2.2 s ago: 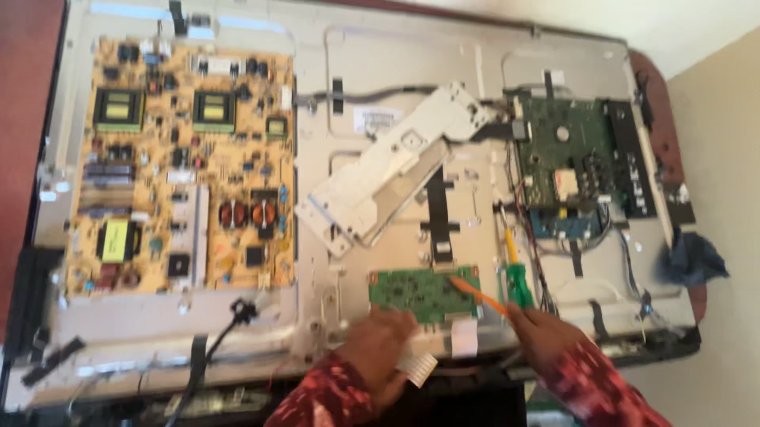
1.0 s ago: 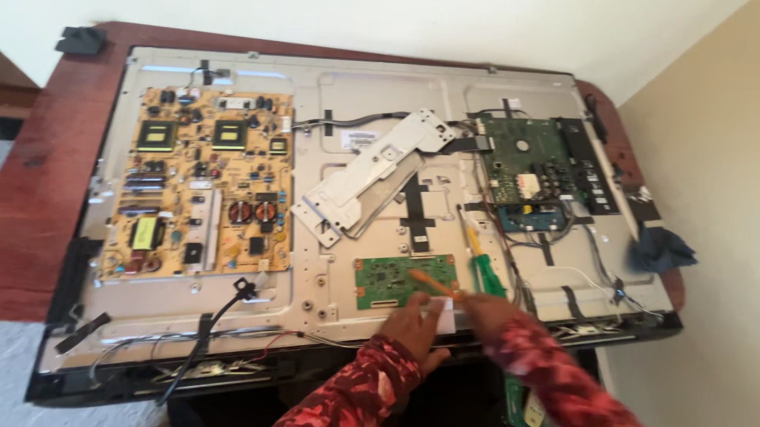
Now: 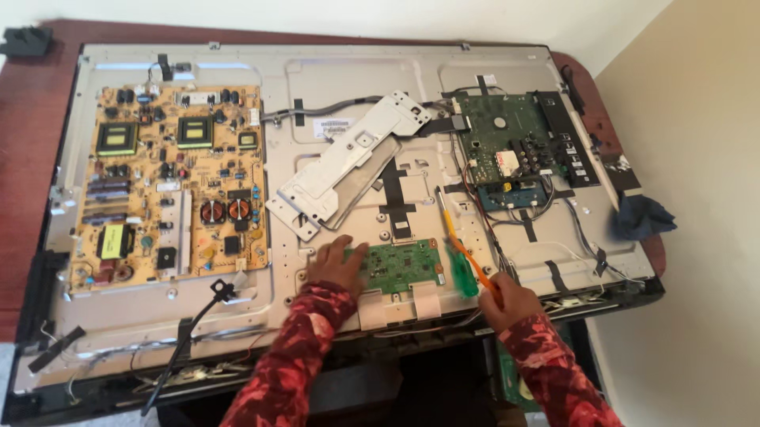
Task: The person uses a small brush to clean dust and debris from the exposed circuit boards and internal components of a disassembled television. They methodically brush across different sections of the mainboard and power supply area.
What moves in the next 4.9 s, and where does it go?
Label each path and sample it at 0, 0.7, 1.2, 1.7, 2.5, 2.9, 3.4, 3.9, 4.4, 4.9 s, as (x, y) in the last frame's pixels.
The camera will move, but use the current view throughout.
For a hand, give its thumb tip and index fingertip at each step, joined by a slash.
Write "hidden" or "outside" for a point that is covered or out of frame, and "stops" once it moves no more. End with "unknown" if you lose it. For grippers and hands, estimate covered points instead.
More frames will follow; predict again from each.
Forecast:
orange toothbrush: (477, 269) (463, 306) (438, 283) (454, 281) (414, 275) (384, 277) (403, 266) (433, 288) (450, 276) (407, 275)
white flat ribbon cable: (373, 311) (373, 311) (388, 341) hidden hidden hidden hidden hidden hidden hidden
white flat ribbon cable: (426, 300) (438, 324) (432, 303) (432, 303) (444, 324) (445, 327) (447, 331) (449, 334) (440, 328) (428, 330)
left hand: (363, 281)/(364, 245) (356, 302)/(367, 259) (382, 330)/(363, 270) (423, 364)/(418, 297) (411, 374)/(432, 333) (412, 372)/(436, 339) (413, 367)/(432, 339) (416, 368)/(439, 341) (409, 368)/(436, 338) (399, 362)/(421, 340)
right hand: (484, 297)/(491, 291) (450, 321)/(448, 309) (453, 296)/(460, 300) (469, 294)/(479, 297) (424, 286)/(437, 286) (392, 286)/(404, 284) (416, 295)/(423, 293) (453, 292)/(458, 293) (458, 296)/(465, 297) (413, 288)/(424, 286)

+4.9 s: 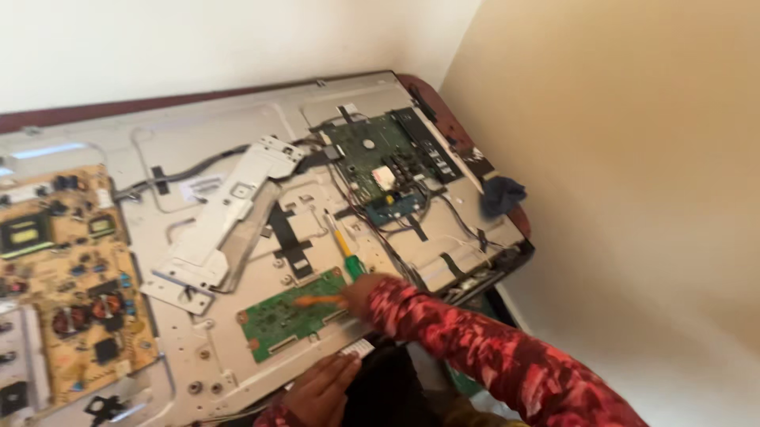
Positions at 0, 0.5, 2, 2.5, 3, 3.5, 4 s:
orange toothbrush: (325, 300) (294, 299) (270, 321) (292, 307) (298, 303) (295, 309) (302, 304)
white flat ribbon cable: (359, 349) hidden hidden (339, 352) (345, 354) (336, 352) (327, 351)
left hand: (337, 392)/(352, 362) (326, 395)/(339, 364) (323, 396)/(334, 365) (319, 391)/(333, 368) (326, 389)/(347, 374) (308, 396)/(318, 359) (327, 386)/(343, 365)
right hand: (333, 312)/(345, 307) (327, 310)/(338, 309) (299, 317)/(302, 314) (319, 306)/(324, 305) (331, 308)/(324, 303) (329, 315)/(321, 304) (329, 315)/(333, 307)

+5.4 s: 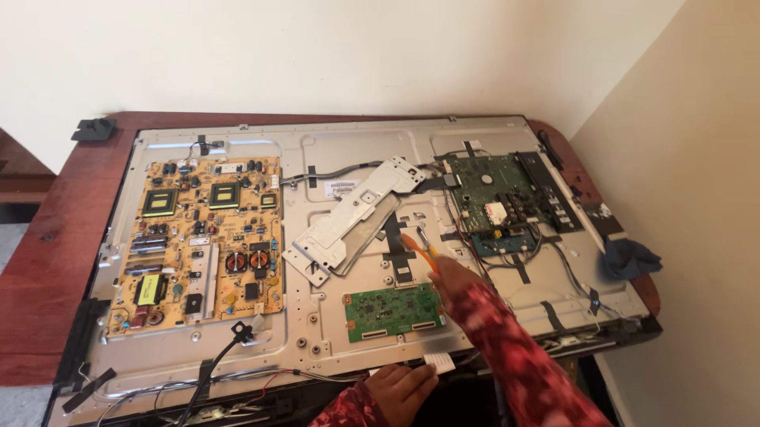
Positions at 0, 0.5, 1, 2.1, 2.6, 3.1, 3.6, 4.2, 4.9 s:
orange toothbrush: (424, 254) (410, 253) (472, 240) (453, 302) (446, 303) (446, 308) (434, 313) (425, 302) (407, 288)
white flat ribbon cable: hidden hidden hidden (379, 347) (379, 347) (379, 347) (379, 347) (379, 347) (395, 362)
white flat ribbon cable: (439, 362) (441, 362) (446, 355) (433, 337) stops
left hand: (413, 398)/(429, 380) (419, 398)/(433, 378) (423, 392)/(436, 373) (351, 376)/(340, 352) (336, 396)/(330, 368) (334, 396)/(325, 368) (296, 338)/(305, 312) (270, 334)/(268, 315) (384, 384)/(384, 354)
right hand: (431, 269)/(432, 273) (414, 265)/(421, 267) (448, 301)/(455, 303) (468, 312)/(474, 315) (466, 312)/(473, 316) (464, 313)/(476, 320) (449, 312)/(459, 320) (449, 312)/(448, 309) (424, 300)/(426, 299)

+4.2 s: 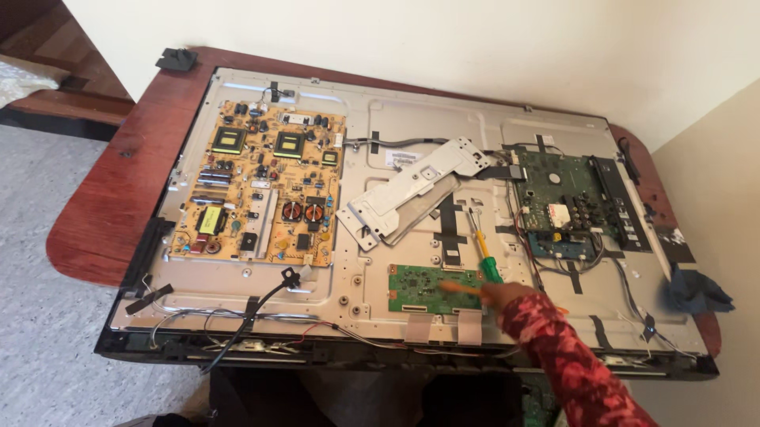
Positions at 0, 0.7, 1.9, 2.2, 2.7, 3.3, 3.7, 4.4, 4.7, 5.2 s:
orange toothbrush: (468, 289) (451, 272) (439, 283) (460, 268) (492, 289) (492, 295) (498, 310) (466, 285) (469, 282) (499, 277)
white flat ribbon cable: (419, 327) (430, 342) (420, 328) (420, 328) (420, 328) (420, 328) (420, 328) (430, 327) (431, 335) (429, 350)
left hand: (318, 290)/(316, 271) (416, 361)/(420, 332) (421, 359)/(402, 324) (419, 360)/(400, 325) (412, 351)/(402, 323) (412, 350)/(403, 326) (412, 347)/(404, 324) (411, 357)/(415, 328) (413, 359)/(418, 332) (420, 369)/(419, 344)
right hand: (491, 305)/(490, 302) (467, 288)/(468, 287) (462, 297)/(464, 299) (473, 288)/(482, 301) (498, 306)/(504, 316) (507, 314)/(516, 317) (511, 331)/(517, 332) (484, 282)/(486, 297) (495, 289)/(501, 297) (505, 309)/(507, 303)

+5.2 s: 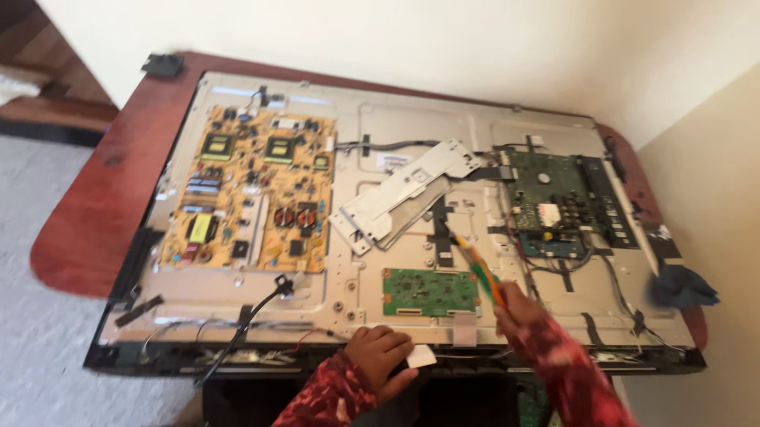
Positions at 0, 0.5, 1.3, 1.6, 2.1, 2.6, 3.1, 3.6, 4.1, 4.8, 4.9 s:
orange toothbrush: (489, 280) (474, 299) (461, 309) (483, 310) (460, 352) (457, 368) (463, 378) (450, 389) (522, 361) (490, 327) (488, 327)
white flat ribbon cable: (464, 330) (464, 330) (464, 330) (467, 337) (464, 351) (476, 352) (481, 360) (475, 367) (484, 372) (474, 365) (473, 366)
left hand: (412, 375)/(410, 350) (411, 384)/(406, 345) (421, 366)/(429, 327) (423, 352)/(436, 322) (426, 364)/(445, 336) (431, 400)/(456, 354) (430, 332)/(446, 332) (449, 354)/(472, 352) (455, 399)/(476, 366) (438, 377)/(473, 358) (438, 379)/(472, 359)
right hand: (495, 311)/(497, 305) (477, 313)/(476, 302) (465, 326)/(469, 324) (464, 340)/(477, 320) (476, 370)/(485, 348) (485, 377)/(478, 364) (494, 383)/(483, 368) (491, 400)/(481, 372) (522, 376)/(524, 349) (506, 353)/(505, 360) (503, 354)/(505, 364)

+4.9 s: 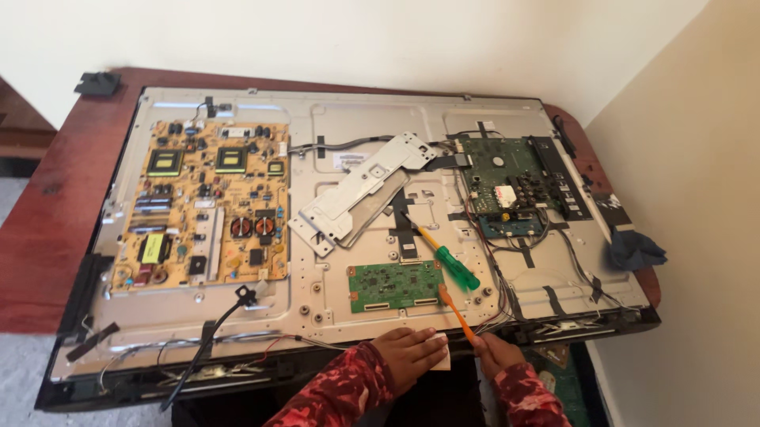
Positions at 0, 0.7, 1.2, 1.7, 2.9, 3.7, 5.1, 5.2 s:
orange toothbrush: (461, 317) (455, 294) (451, 297) (447, 317) (428, 293) (421, 310) (387, 314) (392, 319)
left hand: (413, 374)/(444, 350) (411, 388)/(444, 353) (410, 385)/(443, 353) (414, 385)/(446, 355) (415, 374)/(446, 350) (416, 371)/(441, 354) (425, 377)/(435, 368) (422, 379)/(432, 370)
right hand: (476, 342)/(480, 350) (441, 270)/(450, 277) (437, 282)/(446, 288) (433, 293)/(441, 297) (437, 310)/(445, 319) (435, 336)/(443, 340) (406, 337)/(419, 335) (410, 336)/(424, 338)

